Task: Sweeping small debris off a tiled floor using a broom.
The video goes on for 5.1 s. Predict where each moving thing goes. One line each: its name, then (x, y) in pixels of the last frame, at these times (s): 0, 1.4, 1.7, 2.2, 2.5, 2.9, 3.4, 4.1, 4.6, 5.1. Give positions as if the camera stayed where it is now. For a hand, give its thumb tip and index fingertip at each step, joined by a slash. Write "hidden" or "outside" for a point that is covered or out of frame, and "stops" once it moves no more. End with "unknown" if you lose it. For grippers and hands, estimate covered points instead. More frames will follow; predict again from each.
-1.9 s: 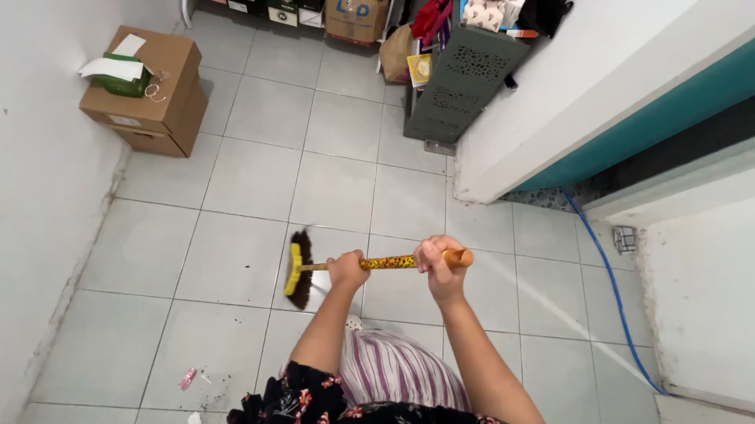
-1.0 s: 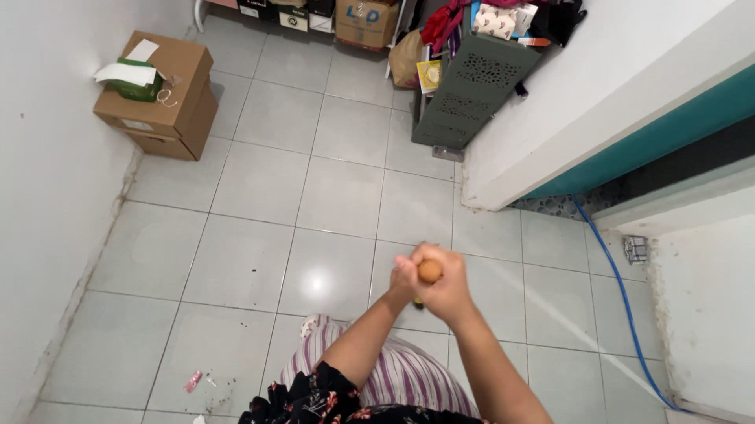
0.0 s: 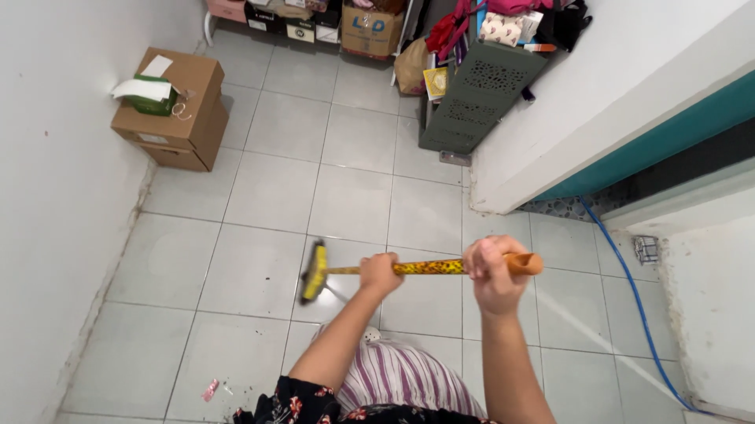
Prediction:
yellow broom with leopard-print handle: (405, 269) (394, 274) (445, 278) (403, 270) (382, 269) (419, 263) (432, 262) (393, 258) (473, 214) (401, 195)
left hand: (399, 274)/(397, 268) (383, 277)/(382, 274) (444, 282)/(435, 281) (402, 276)/(400, 274) (376, 274)/(374, 273) (409, 271)/(408, 269) (446, 262)/(444, 252) (382, 267)/(381, 264) (469, 227)/(464, 228) (407, 205)/(399, 212)
right hand: (487, 245)/(490, 267) (472, 253)/(474, 272) (487, 243)/(490, 271) (414, 254)/(422, 271) (427, 250)/(435, 266) (505, 233)/(505, 259) (407, 246)/(426, 259) (462, 238)/(466, 253) (559, 171)/(555, 198) (426, 158)/(433, 173)

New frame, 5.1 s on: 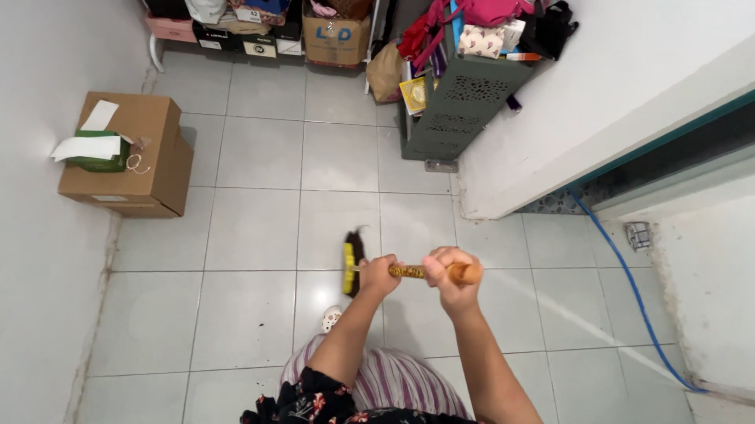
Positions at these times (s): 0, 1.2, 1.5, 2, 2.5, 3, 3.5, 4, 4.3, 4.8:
yellow broom with leopard-print handle: (399, 271) (410, 264) (366, 245) (377, 223) (444, 196) (395, 192) (413, 186) (440, 198) (405, 205) (376, 200)
left hand: (404, 263)/(396, 270) (405, 256)/(399, 258) (375, 242)/(368, 250) (375, 236)/(374, 230) (445, 203)/(441, 200) (391, 203)/(387, 205) (406, 205)/(402, 202) (445, 207)/(435, 196) (399, 215)/(395, 216) (367, 218)/(365, 213)
right hand: (428, 258)/(438, 275) (365, 247)/(380, 258) (383, 224)/(394, 241) (457, 184)/(460, 204) (419, 171)/(429, 174) (441, 151)/(450, 165) (498, 125)/(500, 144) (421, 173)/(436, 183) (437, 166)/(448, 181) (437, 163)/(440, 177)

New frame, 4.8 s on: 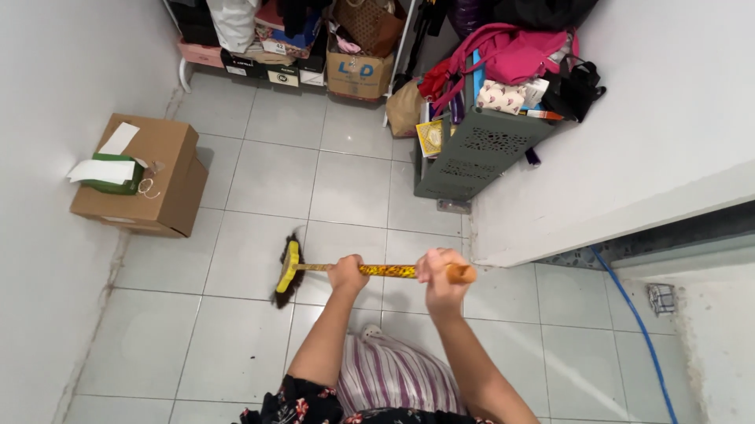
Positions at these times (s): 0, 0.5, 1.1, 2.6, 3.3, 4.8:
yellow broom with leopard-print handle: (370, 270) (420, 262) (352, 255) (372, 197) (439, 163) (439, 135)
left hand: (364, 276)/(363, 270) (430, 269)/(424, 265) (359, 255)/(353, 261) (371, 219)/(369, 214) (444, 186)/(440, 182) (433, 173)/(428, 173)
right hand: (433, 254)/(435, 270) (419, 239)/(423, 250) (385, 232)/(396, 250) (420, 155)/(426, 173) (441, 111)/(448, 123) (410, 73)/(419, 89)

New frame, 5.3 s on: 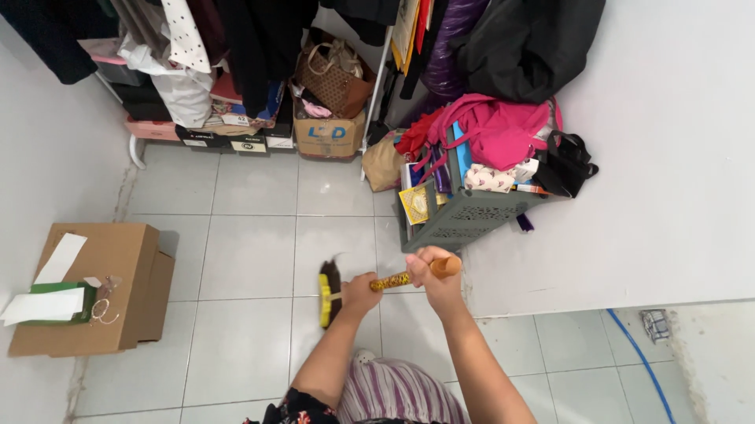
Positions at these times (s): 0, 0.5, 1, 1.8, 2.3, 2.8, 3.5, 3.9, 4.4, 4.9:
yellow broom with leopard-print handle: (380, 284) (380, 278) (395, 269) (370, 293) (417, 318) (380, 307) (412, 225) (388, 176) (318, 157) (310, 96)
left hand: (378, 289)/(379, 286) (375, 283)/(374, 280) (402, 265)/(397, 262) (371, 289)/(368, 290) (421, 311)/(414, 308) (377, 305)/(375, 303) (409, 222)/(404, 228) (390, 185)/(383, 183) (325, 178)/(324, 179) (321, 125)/(317, 125)
right hand: (409, 259)/(422, 276) (454, 243)/(456, 262) (356, 258)/(368, 263) (446, 275)/(451, 299) (379, 333)/(398, 339) (436, 285)/(442, 304) (505, 185)/(504, 211) (354, 150)/(370, 154) (341, 92)/(354, 107) outside

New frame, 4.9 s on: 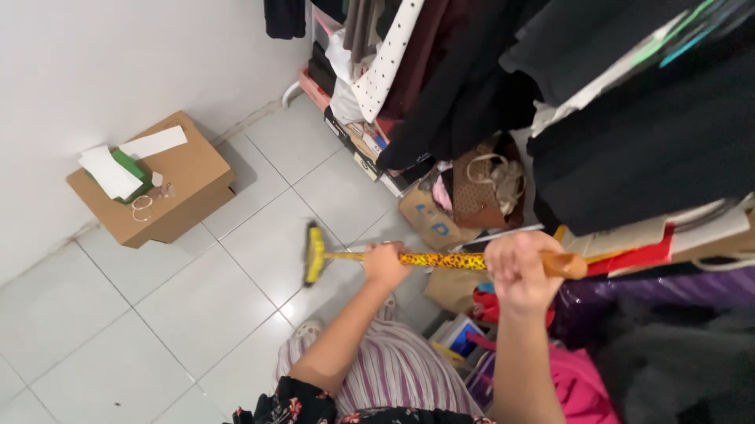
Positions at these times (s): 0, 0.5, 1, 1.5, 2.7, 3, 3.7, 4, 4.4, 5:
yellow broom with leopard-print handle: (410, 259) (463, 247) (406, 243) (473, 220) (435, 226) (468, 222) (397, 242) (447, 223) (463, 230) (388, 248)
left hand: (409, 261)/(406, 254) (439, 243)/(432, 240) (395, 245)/(390, 247) (461, 228)/(456, 218) (420, 229)/(415, 222) (437, 220)/(429, 219) (383, 241)/(379, 242) (433, 226)/(427, 222) (439, 221)/(431, 216) (373, 247)/(369, 248)
right hand: (526, 241)/(521, 260) (446, 240)/(462, 245) (474, 212)/(479, 224) (534, 189)/(542, 207) (526, 184)/(534, 201) (461, 230)/(479, 237) (469, 205)/(472, 216) (535, 171)/(547, 196) (459, 236)/(474, 240) (454, 218)/(466, 232)

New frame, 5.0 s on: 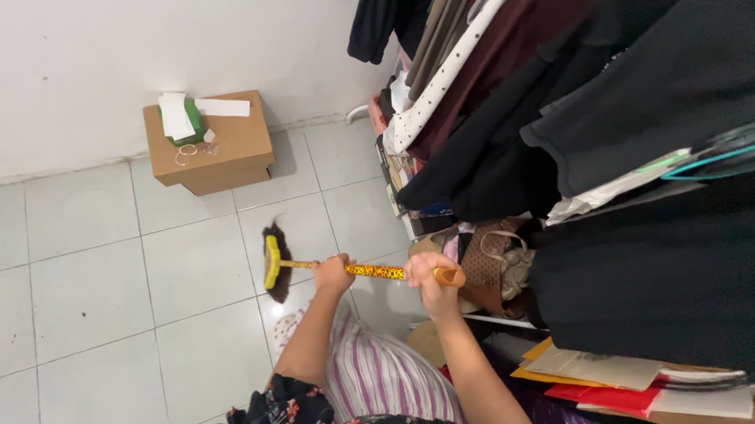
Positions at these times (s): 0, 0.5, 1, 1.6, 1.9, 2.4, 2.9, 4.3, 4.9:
yellow broom with leopard-print handle: (356, 270) (405, 206) (356, 180) (318, 165) (341, 140) (367, 144) (341, 143) (330, 151) (380, 121)
left hand: (352, 268)/(348, 267) (408, 211)/(399, 216) (370, 188)/(363, 196) (329, 187)/(326, 187) (354, 165)/(348, 164) (387, 153)/(381, 149) (350, 170)/(344, 168) (334, 170)/(331, 173) (392, 144)/(385, 147)
right hand: (417, 260)/(424, 279) (477, 165)/(481, 192) (351, 150)/(364, 159) (353, 108)/(361, 125) (410, 48)/(415, 75) (326, 110)/(341, 110) (365, 74)/(377, 85) (356, 92)/(368, 102) (409, 44)/(414, 55)

